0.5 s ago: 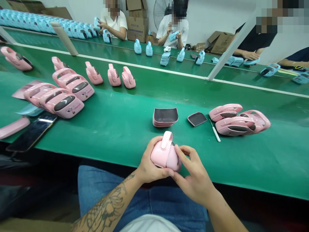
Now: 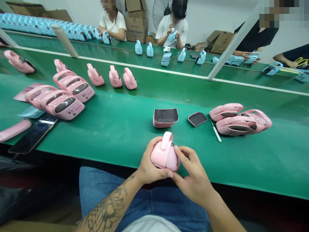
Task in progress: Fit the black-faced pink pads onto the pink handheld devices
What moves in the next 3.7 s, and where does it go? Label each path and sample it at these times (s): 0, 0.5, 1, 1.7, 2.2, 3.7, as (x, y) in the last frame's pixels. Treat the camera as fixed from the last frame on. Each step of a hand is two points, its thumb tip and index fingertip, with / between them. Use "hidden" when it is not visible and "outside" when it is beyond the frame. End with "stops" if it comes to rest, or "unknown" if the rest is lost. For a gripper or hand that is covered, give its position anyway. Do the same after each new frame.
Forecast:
pink handheld device with handle: (165, 153) (163, 156) (161, 157) (161, 153) (157, 154) (158, 150)
left hand: (173, 179)/(162, 140) (173, 175)/(162, 141) (169, 171)/(159, 140) (169, 155)/(163, 141) (162, 150)/(157, 143) (150, 141)/(154, 142)
right hand: (171, 169)/(174, 147) (172, 169)/(171, 149) (169, 171)/(170, 151) (165, 169)/(164, 145) (158, 171)/(159, 147) (171, 153)/(157, 155)

